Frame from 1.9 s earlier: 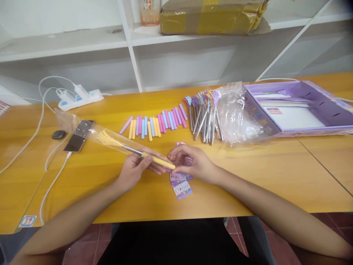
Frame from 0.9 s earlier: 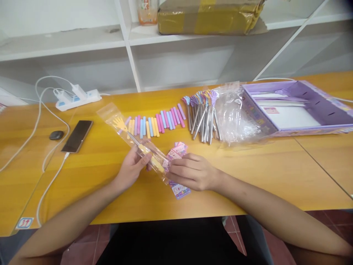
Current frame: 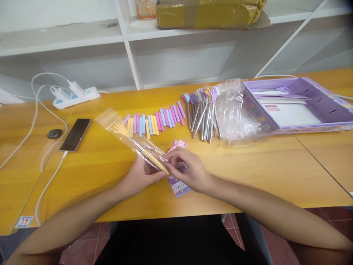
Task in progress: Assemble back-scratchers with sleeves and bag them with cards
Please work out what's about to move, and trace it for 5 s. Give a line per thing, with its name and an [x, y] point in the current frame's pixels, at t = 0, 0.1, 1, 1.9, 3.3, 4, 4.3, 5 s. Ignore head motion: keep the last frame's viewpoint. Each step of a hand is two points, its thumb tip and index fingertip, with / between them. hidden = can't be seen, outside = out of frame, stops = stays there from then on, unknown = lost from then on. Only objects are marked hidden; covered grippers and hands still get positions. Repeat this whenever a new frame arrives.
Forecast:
yellow back-scratcher with yellow sleeve: [141, 149] [142, 148] [154, 196] stops
clear plastic bag: [134, 142] [136, 141] [155, 190] [156, 191] stops
small purple printed card: hidden hidden [174, 154] [148, 140] [149, 141] [152, 140] [152, 144] [153, 146]
left hand: [167, 174]/[158, 156] [167, 174]/[159, 155] [149, 150]/[149, 158] [145, 143]/[152, 141] [151, 146]/[155, 145] [153, 151]/[150, 135] [154, 153]/[153, 138] [155, 152]/[150, 138]
right hand: [167, 165]/[165, 161] [167, 165]/[166, 154] [173, 167]/[175, 156] [153, 141]/[148, 139] [151, 141]/[149, 139] [157, 131]/[158, 137] [156, 132]/[158, 138] [155, 146]/[154, 144]

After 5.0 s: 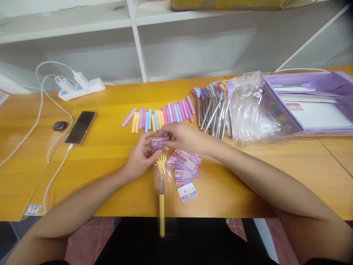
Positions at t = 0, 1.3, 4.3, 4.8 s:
yellow back-scratcher with yellow sleeve: [162, 194] [167, 146] hidden hidden
clear plastic bag: [163, 188] [162, 139] hidden hidden
small purple printed card: [160, 143] [139, 108] hidden hidden
left hand: [161, 149]/[156, 134] [147, 135]/[149, 135] [123, 124]/[122, 117] [129, 127]/[130, 127]
right hand: [161, 143]/[161, 141] [163, 150]/[167, 140] [221, 88]/[234, 94] [225, 87]/[235, 95]

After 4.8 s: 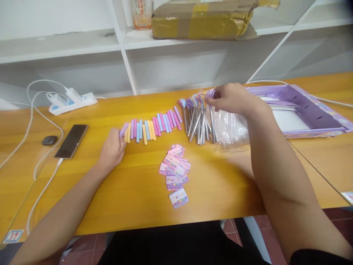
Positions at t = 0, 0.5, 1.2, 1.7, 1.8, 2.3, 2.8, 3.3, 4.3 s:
purple handle sleeve: [123, 131] [139, 143] [141, 151] [139, 150] [139, 151] [141, 148] [141, 148] [142, 148] [142, 158]
purple-claw telescopic back-scratcher: [206, 116] [212, 112] [178, 113] [176, 114] [175, 114] [171, 115] [162, 125] [158, 132] [155, 143]
left hand: [121, 138]/[122, 138] [137, 148]/[140, 147] [142, 154]/[143, 153] [140, 154]/[143, 153] [139, 154]/[143, 153] [141, 151]/[144, 150] [141, 150]/[145, 151] [142, 150]/[146, 152] [147, 158]/[149, 167]
right hand: [204, 100]/[213, 107] [205, 98]/[209, 98] [195, 76]/[186, 89] [192, 80]/[187, 90] [190, 81]/[185, 90] [183, 86]/[177, 94] [164, 109]/[159, 117] [158, 122]/[156, 132] [166, 139]/[159, 137]

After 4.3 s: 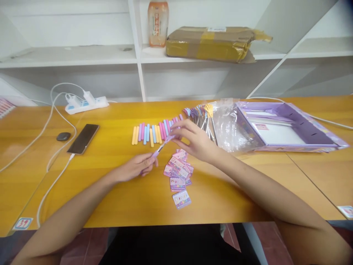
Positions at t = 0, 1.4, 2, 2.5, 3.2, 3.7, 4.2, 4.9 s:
purple handle sleeve: [153, 156] hidden [110, 157] [150, 146] [150, 149] [120, 154] [110, 160] [133, 154]
purple-claw telescopic back-scratcher: [164, 144] [196, 155] [194, 153] [172, 144] [170, 146] [195, 152] [201, 156] [189, 144]
right hand: [175, 141]/[169, 139] [275, 149]/[272, 149] [277, 155]/[277, 161] [200, 147]/[197, 149] [193, 146]/[198, 151] [270, 152]/[282, 158] [295, 151]/[306, 158] [242, 140]/[248, 147]

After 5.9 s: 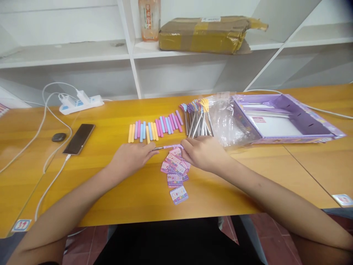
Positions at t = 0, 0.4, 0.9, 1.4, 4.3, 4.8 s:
purple handle sleeve: [129, 147] [115, 146] [113, 153] [122, 145] hidden [153, 148]
purple-claw telescopic back-scratcher: [165, 147] [181, 138] [199, 145] [193, 132] [164, 137] [157, 130]
clear plastic bag: hidden hidden hidden hidden [141, 148] [146, 141]
left hand: [156, 152]/[148, 152] [118, 145]/[110, 152] [113, 153]/[105, 158] [119, 146]/[117, 149] unknown
right hand: [182, 146]/[189, 150] [240, 132]/[249, 140] [283, 144]/[296, 145] [261, 123]/[268, 131] [167, 133]/[168, 136] [160, 137]/[160, 136]

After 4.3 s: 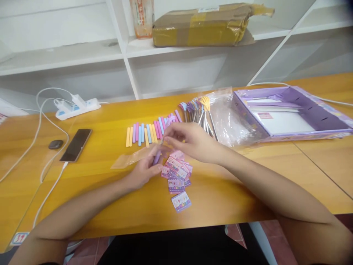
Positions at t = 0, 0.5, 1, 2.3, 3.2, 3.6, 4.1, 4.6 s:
purple handle sleeve: hidden [151, 153] [184, 121] hidden [157, 136] [155, 141] [146, 143] [146, 141]
purple-claw telescopic back-scratcher: [162, 143] [155, 134] [203, 98] [156, 140] [137, 130] [135, 133] [129, 129] [132, 131]
clear plastic bag: [137, 156] [143, 146] [149, 137] [138, 131] [124, 125] [110, 122] [125, 125] [130, 131]
right hand: [164, 139]/[167, 141] [158, 142]/[159, 140] [197, 94]/[188, 108] [161, 144]/[156, 132] [165, 149]/[168, 144] [164, 153]/[163, 147] [154, 154]/[161, 145] [172, 141]/[161, 141]

